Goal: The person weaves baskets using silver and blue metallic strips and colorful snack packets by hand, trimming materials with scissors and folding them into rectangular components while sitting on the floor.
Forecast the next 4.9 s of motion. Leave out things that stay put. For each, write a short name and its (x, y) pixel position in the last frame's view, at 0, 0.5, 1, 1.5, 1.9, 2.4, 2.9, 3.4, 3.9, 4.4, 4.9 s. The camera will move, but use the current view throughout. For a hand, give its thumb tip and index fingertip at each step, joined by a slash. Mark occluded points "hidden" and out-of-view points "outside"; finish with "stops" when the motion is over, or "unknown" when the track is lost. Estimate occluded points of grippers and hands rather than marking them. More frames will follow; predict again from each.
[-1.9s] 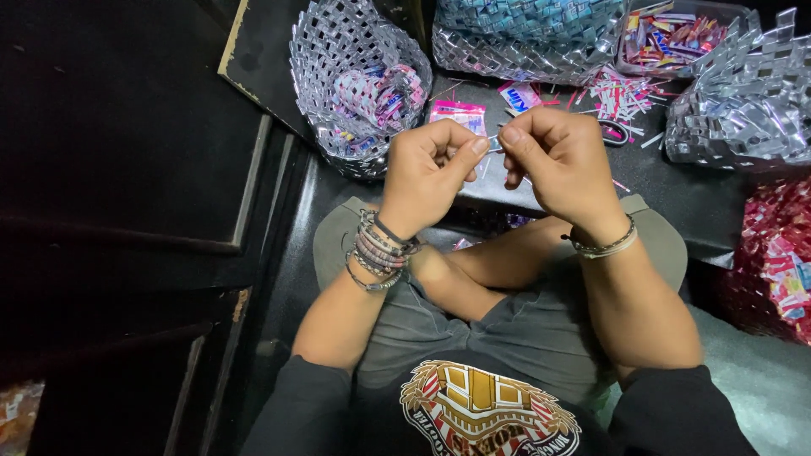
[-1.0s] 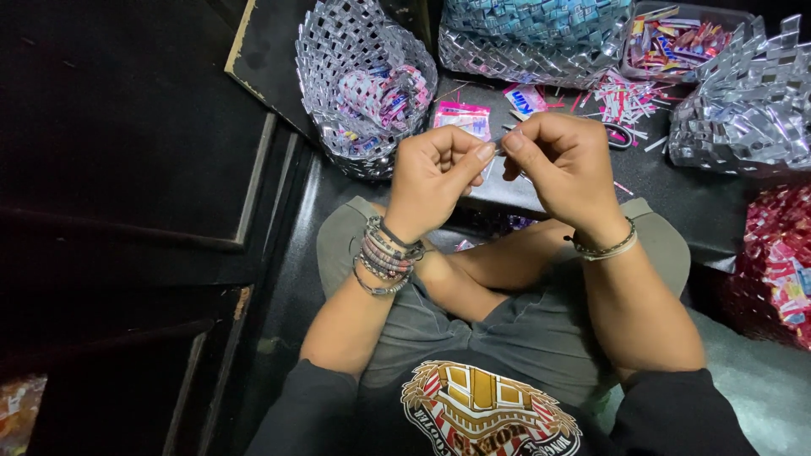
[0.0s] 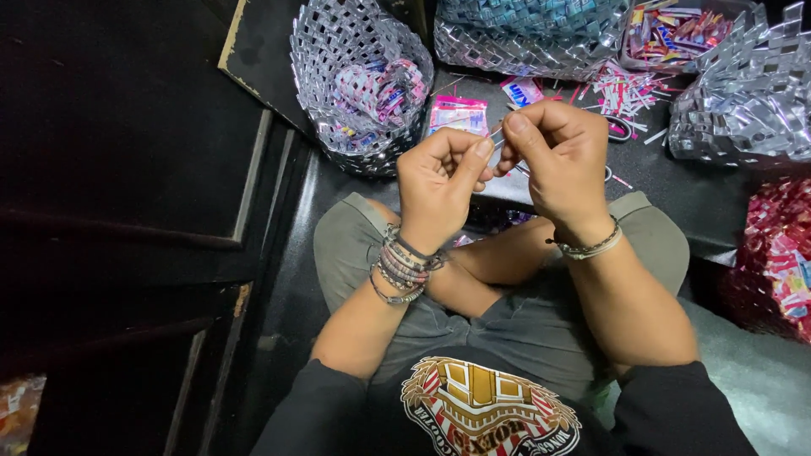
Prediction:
silver foil wrapper strip: (497, 137) (496, 151) (500, 156) (503, 127) (499, 143) (495, 132) (490, 105) (471, 116) (468, 119) (473, 130) (463, 147)
left hand: (483, 144)/(487, 148) (489, 138)/(498, 173) (482, 155)/(487, 190) (479, 146)/(489, 176) (489, 148)/(500, 176) (463, 131)/(473, 169) (469, 128)/(476, 115) (470, 132)/(473, 133) (464, 129)/(468, 132) (466, 134)/(472, 139) (444, 136)/(452, 128)
right hand: (511, 113)/(505, 134) (512, 116)/(509, 139) (513, 118)/(508, 144) (485, 129)/(502, 134) (509, 109)/(499, 129) (541, 102)/(510, 121) (525, 113)/(521, 75) (499, 122)/(486, 108) (481, 131)/(484, 130) (487, 134)/(490, 141) (479, 172)/(472, 159)

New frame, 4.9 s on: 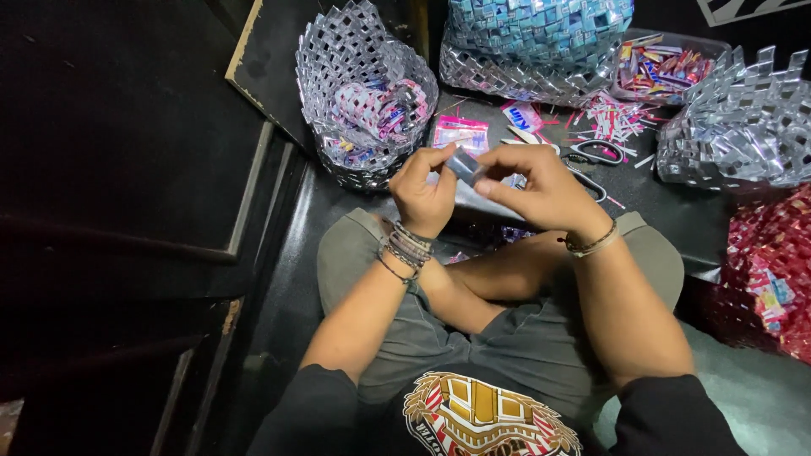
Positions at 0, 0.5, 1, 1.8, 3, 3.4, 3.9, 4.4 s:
silver foil wrapper strip: (464, 166) (491, 150) (528, 157) (546, 180) (568, 192) (585, 241) (561, 235) (561, 200)
left hand: (446, 155)/(455, 148) (469, 151)/(458, 141) (506, 148)/(502, 150) (536, 167)/(542, 165) (542, 192)/(558, 172) (548, 252)/(565, 242) (506, 252)/(521, 235) (547, 190)/(556, 165)
right hand: (479, 190)/(473, 178) (499, 151)/(516, 121) (542, 153)/(553, 144) (561, 172)/(567, 173) (579, 208)/(609, 183) (609, 255)/(628, 239) (612, 260)/(605, 245) (602, 214)/(604, 215)

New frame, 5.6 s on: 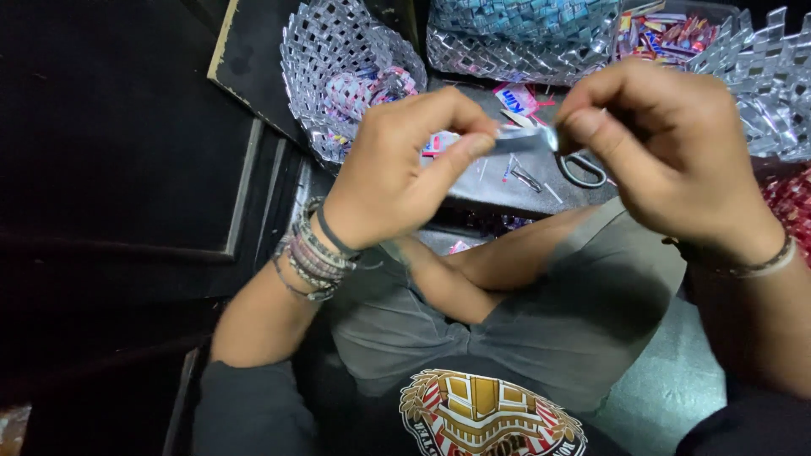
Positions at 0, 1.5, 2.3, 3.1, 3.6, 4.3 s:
silver foil wrapper strip: (522, 141) (495, 150) (493, 142) (495, 142) (465, 128) (499, 148)
left hand: (478, 145)/(485, 138) (480, 147)/(484, 153) (480, 141)/(485, 142) (484, 148)/(483, 141) (455, 139)/(449, 136) (465, 146)/(464, 135)
right hand: (579, 122)/(569, 121) (504, 151)/(508, 157) (511, 133)/(509, 146) (495, 141)/(499, 143) (546, 113)/(531, 104) (504, 162)/(510, 133)

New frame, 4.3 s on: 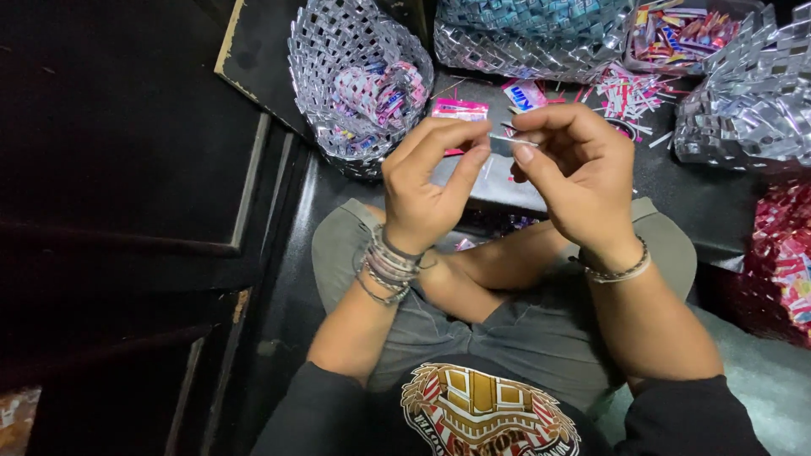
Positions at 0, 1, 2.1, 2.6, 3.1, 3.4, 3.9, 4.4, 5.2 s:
silver foil wrapper strip: (509, 139) (498, 160) (507, 162) (501, 173) (499, 162) (511, 152) (508, 140) (498, 139) (498, 136)
left hand: (474, 137)/(473, 126) (485, 150)/(480, 162) (489, 155)/(489, 163) (496, 160)/(485, 173) (481, 158)/(485, 136) (503, 150)/(507, 143) (486, 132)/(501, 134) (485, 139)/(491, 113) (473, 126)/(497, 141)
right hand: (515, 154)/(522, 124) (521, 157)/(517, 148) (526, 155)/(519, 153) (508, 166)/(515, 175) (519, 163)/(523, 168) (520, 150)/(528, 134) (533, 128)/(527, 139) (528, 134)/(516, 128) (514, 129)/(513, 136)

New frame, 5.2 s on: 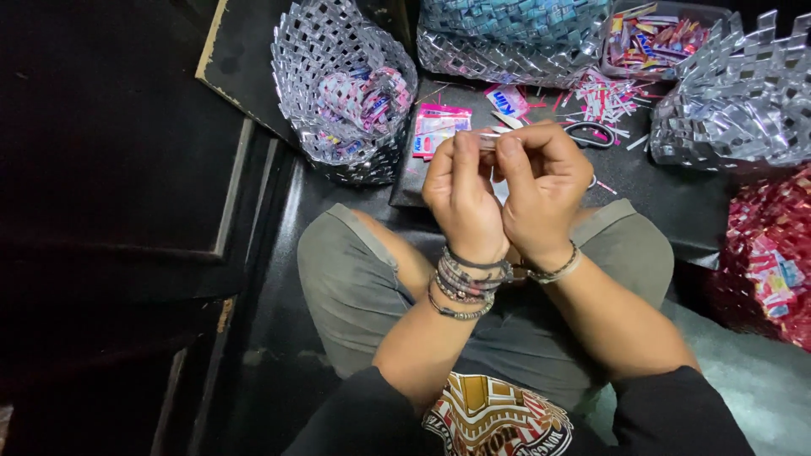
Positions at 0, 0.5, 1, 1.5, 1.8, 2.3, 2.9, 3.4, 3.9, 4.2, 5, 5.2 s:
silver foil wrapper strip: (488, 142) (492, 120) (675, 51) outside hidden hidden hidden hidden hidden hidden hidden hidden
pink Klin packet piece: (507, 101) (507, 101) (507, 101) (507, 101) (507, 101) (507, 101) (498, 90) (483, 92) (441, 124) (443, 125) (448, 111) (452, 95)
left hand: (463, 132)/(486, 146) (477, 114)/(484, 129) (467, 82)/(492, 80) (457, 110)/(465, 115) (431, 92)/(444, 94) (430, 105)/(432, 102) (452, 121)/(451, 118) (455, 112)/(456, 108) (443, 107)/(446, 119) (454, 111)/(457, 124) (455, 109)/(450, 125) (443, 103)/(443, 107)
right hand: (503, 135)/(502, 142) (512, 104)/(508, 117) (712, 54)/(724, 54) outside (695, 113)/(721, 103) (508, 113)/(522, 100) (504, 98)/(531, 93) (483, 112)/(508, 117) (458, 138)/(478, 136) (468, 116)/(488, 140) (480, 92)/(480, 96) (489, 85)/(485, 92)

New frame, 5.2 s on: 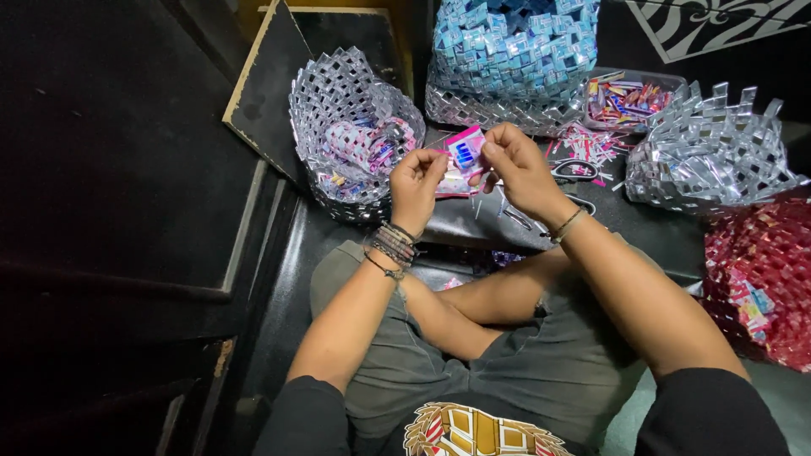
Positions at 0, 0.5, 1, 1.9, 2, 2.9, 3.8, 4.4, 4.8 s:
pink Klin packet piece: (465, 151) (455, 160) (441, 155) (441, 154) (440, 156) (455, 172) (463, 177) stops
black-handled scissors: (565, 180) (565, 180) (565, 180) (537, 173) (537, 172) (523, 186) (524, 187) (522, 187) (542, 173)
left hand: (445, 157)/(445, 161) (455, 169)/(470, 169) (443, 155)/(448, 164) (444, 165)/(454, 153) (446, 163)/(453, 159) (464, 172)/(467, 183) (469, 177)/(471, 190) (472, 181)/(474, 193) (468, 176)/(472, 186)
right hand: (486, 144)/(482, 149) (477, 160)/(471, 157) (523, 151)/(509, 138) (560, 194)/(552, 161) (562, 193)/(554, 160) (529, 220)/(515, 183) (532, 222)/(518, 186) (532, 224)/(517, 188) (549, 206)/(542, 172)

